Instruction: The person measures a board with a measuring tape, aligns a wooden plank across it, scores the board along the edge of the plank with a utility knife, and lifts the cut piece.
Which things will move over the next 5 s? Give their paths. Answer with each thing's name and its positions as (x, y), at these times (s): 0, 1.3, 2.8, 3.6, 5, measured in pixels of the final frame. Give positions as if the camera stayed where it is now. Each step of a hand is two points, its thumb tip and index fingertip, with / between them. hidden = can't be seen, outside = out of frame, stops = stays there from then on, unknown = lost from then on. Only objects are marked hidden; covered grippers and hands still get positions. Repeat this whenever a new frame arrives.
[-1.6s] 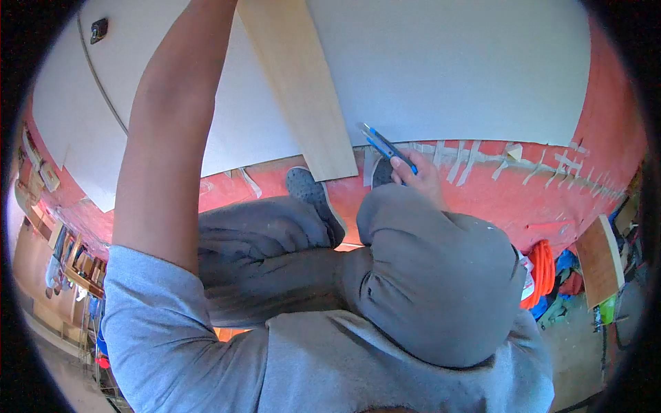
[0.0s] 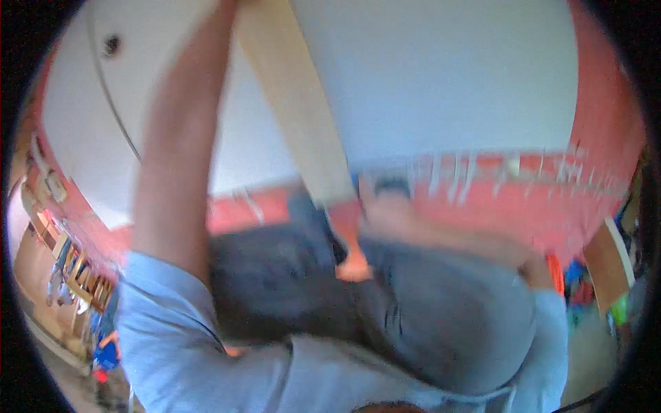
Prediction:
long light wooden plank: (271, 36) outside outside stops
right hand: (366, 217)/(370, 173) (352, 222)/(364, 177) stops

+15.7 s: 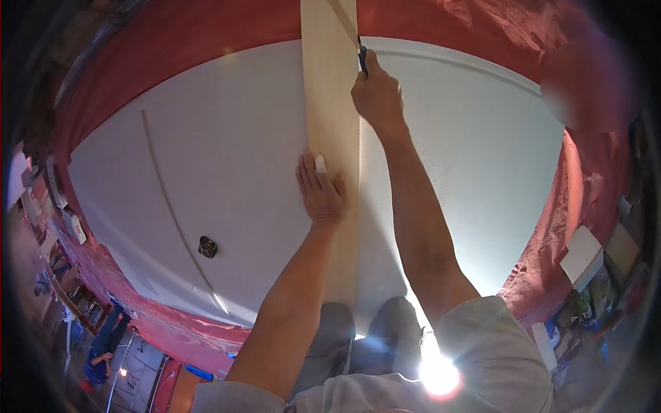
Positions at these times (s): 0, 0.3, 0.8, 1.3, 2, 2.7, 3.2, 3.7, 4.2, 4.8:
blue and black utility knife: (362, 59) (363, 130) (373, 200) (366, 57) (362, 240) (365, 248) (362, 273) (382, 195) (374, 79) (368, 60)
long light wooden plank: (335, 145) (334, 143) (336, 142) (334, 145) (338, 163) (339, 236) (341, 242) (339, 219) (338, 195) (341, 188)
left hand: (342, 174)/(318, 158) (341, 172)/(317, 156) (343, 173)/(320, 156) (341, 174)/(317, 158) (342, 174)/(320, 163) (346, 267)/(324, 260) (346, 269)/(324, 262) (346, 274)/(329, 270) (346, 272)/(325, 264) (346, 273)/(326, 265)
right hand: (363, 76)/(369, 58) (361, 157)/(372, 129) (373, 222)/(384, 192) (367, 77)/(369, 57) (361, 262)/(370, 237) (367, 265)/(373, 242) (363, 289)/(371, 268) (380, 214)/(390, 188) (372, 101)/(377, 79) (366, 81)/(370, 66)

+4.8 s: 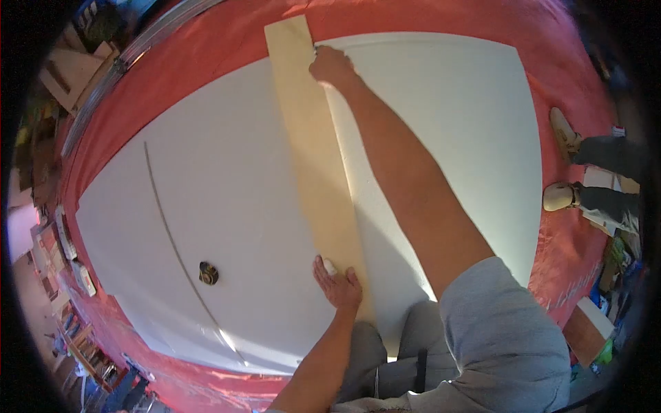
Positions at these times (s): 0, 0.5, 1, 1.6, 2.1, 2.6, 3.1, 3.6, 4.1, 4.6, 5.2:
blue and black utility knife: (316, 51) (328, 94) (344, 151) (355, 200) (358, 207) (356, 212) (358, 227) (367, 264) (371, 279) (379, 269) (366, 252)
long light wooden plank: (324, 176) (322, 182) (331, 192) (329, 199) (332, 204) (329, 211) (334, 233) (344, 250) (344, 257) (346, 252) (341, 251)
right hand: (318, 65)/(321, 57) (331, 114)/(335, 96) (350, 169)/(350, 140) (362, 224)/(364, 196) (361, 236)/(364, 205) (359, 233)/(362, 209) (362, 242)/(363, 222) (366, 283)/(373, 262) (366, 298)/(374, 275) (380, 285)/(383, 262) (368, 265)/(369, 245)

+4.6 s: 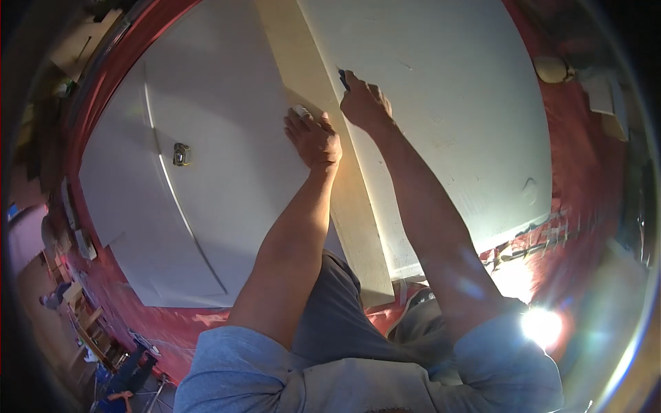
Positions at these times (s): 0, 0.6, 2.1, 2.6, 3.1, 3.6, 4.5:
blue and black utility knife: (344, 80) (327, 67) (367, 182) (352, 97) (337, 93) (340, 101) (355, 136)
long light wooden plank: (312, 83) (305, 80) (318, 100) (310, 90) (308, 89) (311, 91) (317, 105)
right hand: (350, 98)/(350, 76) (332, 78)/(332, 64) (373, 212)/(373, 181) (356, 112)/(358, 91) (335, 111)/(342, 93) (330, 119)/(345, 105) (356, 154)/(361, 145)

